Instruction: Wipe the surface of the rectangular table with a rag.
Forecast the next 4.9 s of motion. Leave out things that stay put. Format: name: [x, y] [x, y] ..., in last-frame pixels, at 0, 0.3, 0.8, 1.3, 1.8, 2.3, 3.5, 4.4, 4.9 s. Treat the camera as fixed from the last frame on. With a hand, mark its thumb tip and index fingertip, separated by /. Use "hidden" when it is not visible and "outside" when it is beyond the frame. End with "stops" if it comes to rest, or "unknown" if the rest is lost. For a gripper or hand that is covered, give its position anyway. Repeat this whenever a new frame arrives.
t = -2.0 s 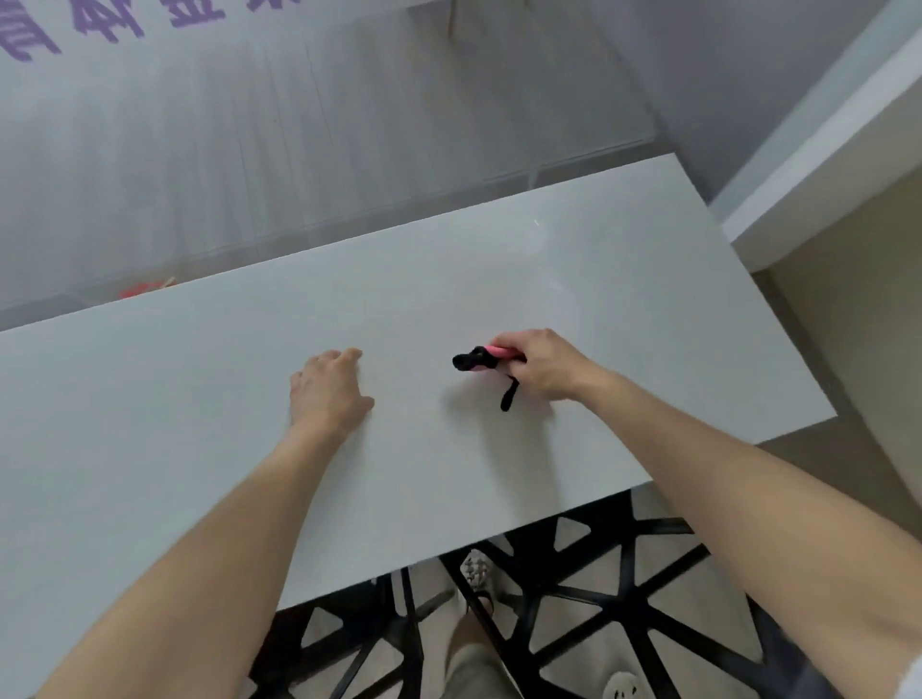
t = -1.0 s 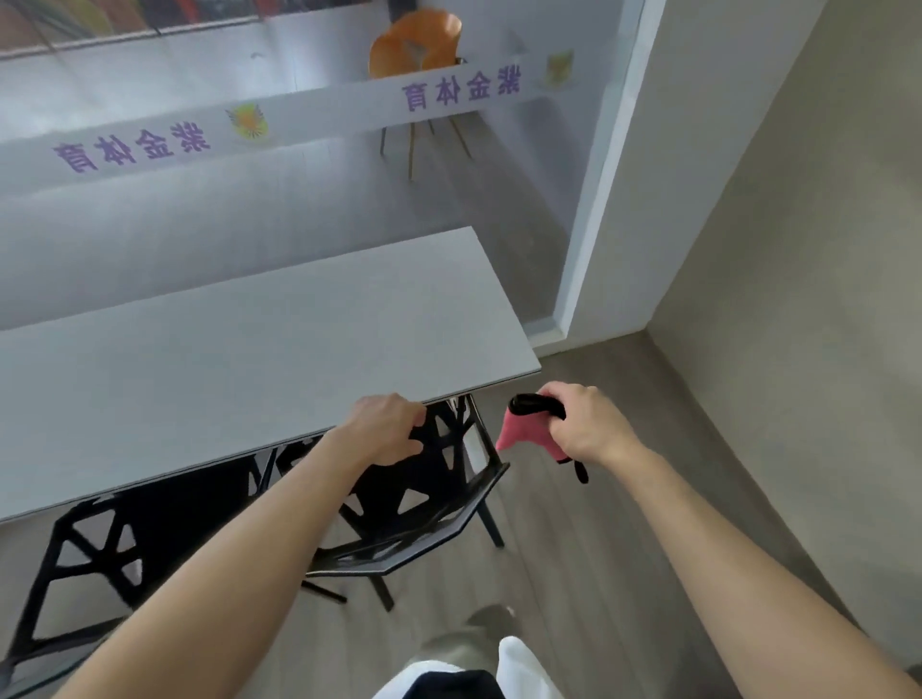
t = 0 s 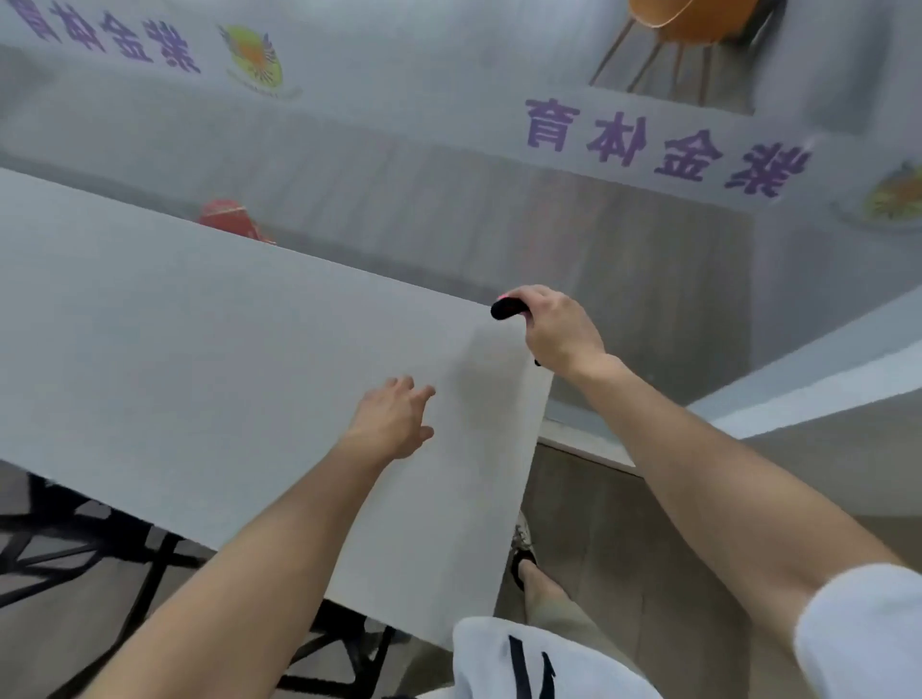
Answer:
pink rag with black trim: [513, 308] [506, 327] [426, 304] [385, 292] [436, 306] [470, 314] [425, 304] [511, 326] [528, 329]
left hand: [434, 426]/[432, 385] [439, 414]/[396, 333] [453, 422]/[395, 341] [440, 432]/[389, 346] [439, 431]/[391, 345] [440, 430]/[392, 346] [441, 430]/[391, 343] [447, 430]/[394, 340] [448, 429]/[395, 339]
right hand: [532, 315]/[507, 308] [492, 354]/[499, 332] [406, 304]/[424, 285] [361, 285]/[385, 290] [419, 302]/[431, 299] [456, 312]/[471, 305] [413, 299]/[425, 297] [491, 315]/[508, 326] [507, 323]/[525, 323]

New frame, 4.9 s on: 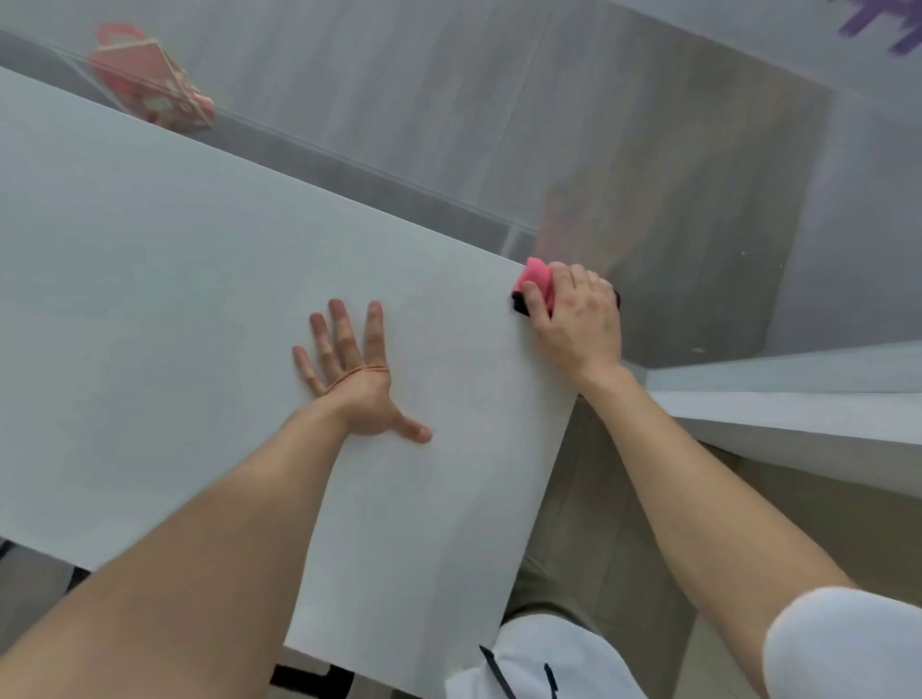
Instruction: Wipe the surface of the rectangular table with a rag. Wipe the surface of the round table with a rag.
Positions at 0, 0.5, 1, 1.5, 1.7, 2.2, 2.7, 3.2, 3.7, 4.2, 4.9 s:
pink rag with black trim: [558, 291] [387, 229] [310, 196] [546, 280] [562, 285] [376, 655] outside outside outside outside outside
left hand: [443, 440]/[370, 303] [441, 442]/[368, 304] [436, 440]/[362, 309] [434, 433]/[362, 304] [431, 427]/[367, 314] outside outside outside outside outside outside
right hand: [531, 284]/[553, 279] [359, 228]/[383, 213] [285, 190]/[305, 194] [542, 273]/[550, 288] [564, 279]/[575, 296] [397, 642]/[390, 654] outside outside outside outside outside

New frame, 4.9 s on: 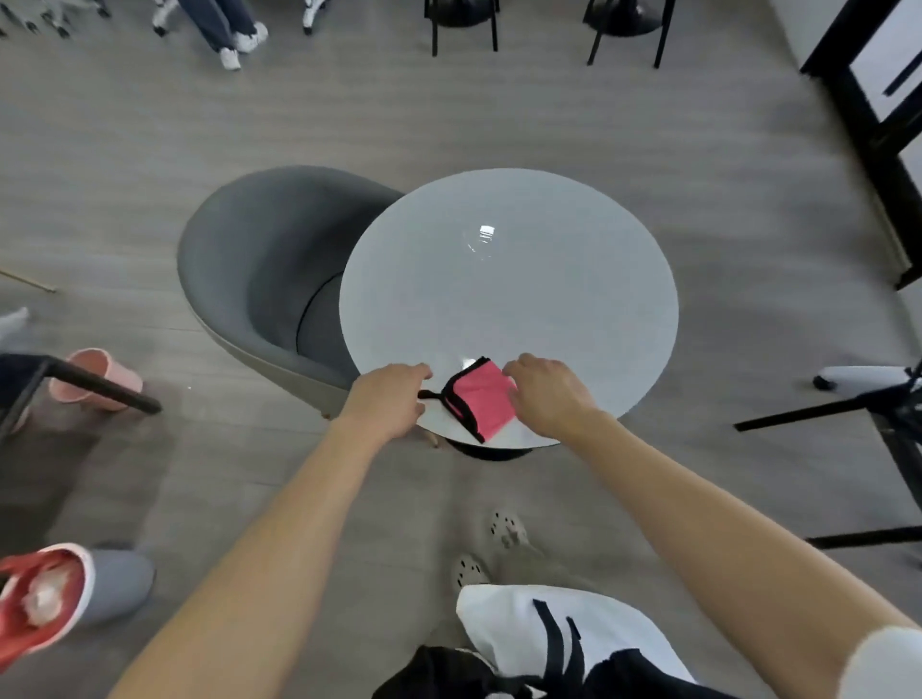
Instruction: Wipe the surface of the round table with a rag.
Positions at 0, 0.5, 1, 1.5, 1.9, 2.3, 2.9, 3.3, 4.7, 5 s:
pink rag with black trim: [480, 399] [488, 398] [481, 393] [409, 361] [485, 339] [461, 353] [455, 338] [433, 283] [371, 297] [384, 356]
left hand: [419, 402]/[427, 369] [365, 373]/[376, 361] [350, 345]/[364, 332] [352, 341]/[359, 323] [346, 356]/[358, 332] [334, 364]/[354, 337] [338, 305]/[354, 280] [323, 276]/[364, 274] [308, 287]/[334, 272] [331, 311]/[353, 298]
right hand: [525, 384]/[514, 378] [450, 425]/[459, 388] [462, 387]/[490, 368] [391, 348]/[418, 332] [466, 319]/[495, 305] [428, 367]/[440, 333] [426, 340]/[445, 314] [414, 262]/[449, 259] [355, 275]/[387, 270] [358, 349]/[386, 327]

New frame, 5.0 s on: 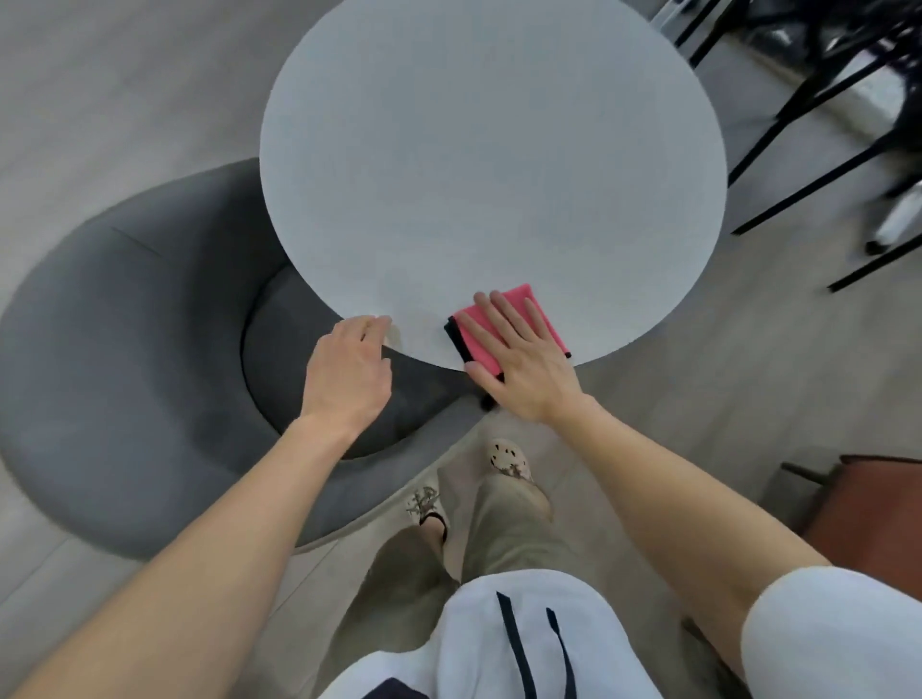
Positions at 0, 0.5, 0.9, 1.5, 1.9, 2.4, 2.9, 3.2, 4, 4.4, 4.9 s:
pink rag with black trim: [506, 333] [563, 302] [678, 174] [548, 150] [525, 174] [497, 104] [455, 183] [436, 126] [410, 134] stops
left hand: [381, 361]/[382, 322] [536, 359]/[487, 291] [539, 363]/[493, 286] [551, 351]/[492, 272] [486, 297]/[439, 297] [521, 268]/[411, 283] [519, 277]/[409, 285] [520, 276]/[409, 285] [518, 271]/[407, 287] [517, 276]/[405, 291] [415, 139]/[409, 170]
right hand: [467, 359]/[464, 307] [526, 323]/[520, 277] [641, 171]/[645, 135] [518, 167]/[499, 131] [499, 215]/[467, 176] [506, 147]/[463, 139] [478, 216]/[440, 229] [453, 164]/[423, 140] [430, 56]/[406, 68] [391, 158]/[386, 131] [465, 142]/[447, 133]

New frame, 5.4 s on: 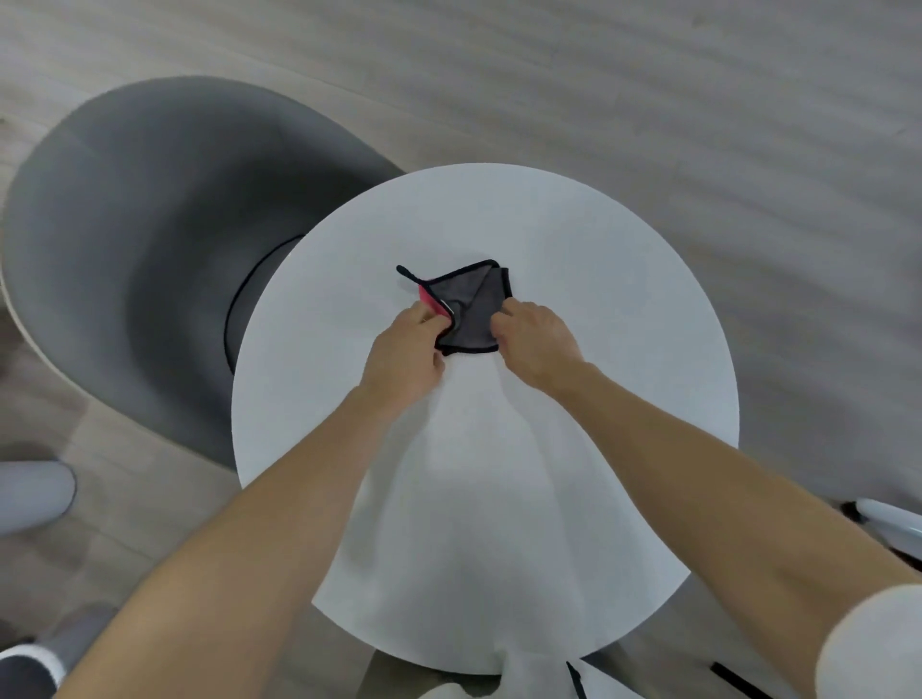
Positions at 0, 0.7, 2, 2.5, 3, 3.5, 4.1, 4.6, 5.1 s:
pink rag with black trim: [467, 306] [453, 330] [421, 412] [423, 408] [387, 367] [390, 378] [390, 400] [342, 312] [351, 315]
left hand: [432, 358]/[446, 330] [407, 309]/[430, 285] [349, 369]/[328, 345] [402, 409]/[396, 419] [343, 377]/[345, 347] [387, 457]/[382, 418] [322, 434]/[267, 321] [322, 437]/[283, 329] [304, 307]/[300, 290]
right hand: [510, 336]/[504, 337] [478, 341]/[470, 311] [516, 360]/[510, 325] [450, 419]/[469, 413] [435, 338]/[429, 347] [469, 358]/[476, 349] [372, 428]/[367, 374] [309, 343]/[315, 292] [378, 287]/[388, 275]

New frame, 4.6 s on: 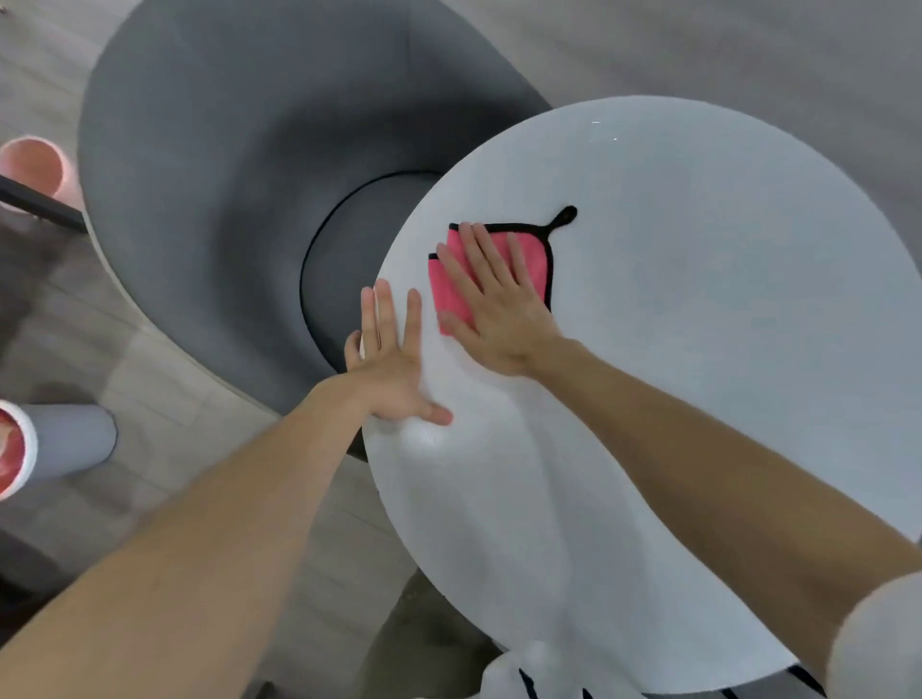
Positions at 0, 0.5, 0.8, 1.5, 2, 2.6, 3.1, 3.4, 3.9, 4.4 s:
pink rag with black trim: [491, 277] [499, 280] [501, 282] [490, 304] [531, 280] [466, 257] [460, 217] [585, 144] [623, 150] [681, 219]
left hand: [453, 420]/[410, 291] [442, 267]/[434, 245] [463, 273]/[454, 270] [439, 311]/[411, 273] [485, 404]/[409, 276] stops
right hand: [445, 311]/[451, 249] [527, 247]/[531, 233] [545, 265]/[542, 250] [539, 278]/[530, 245] [514, 313]/[504, 257] [418, 268]/[432, 208] [413, 229]/[408, 179] [545, 145]/[542, 98] [583, 150]/[604, 96] [634, 220]/[655, 169]

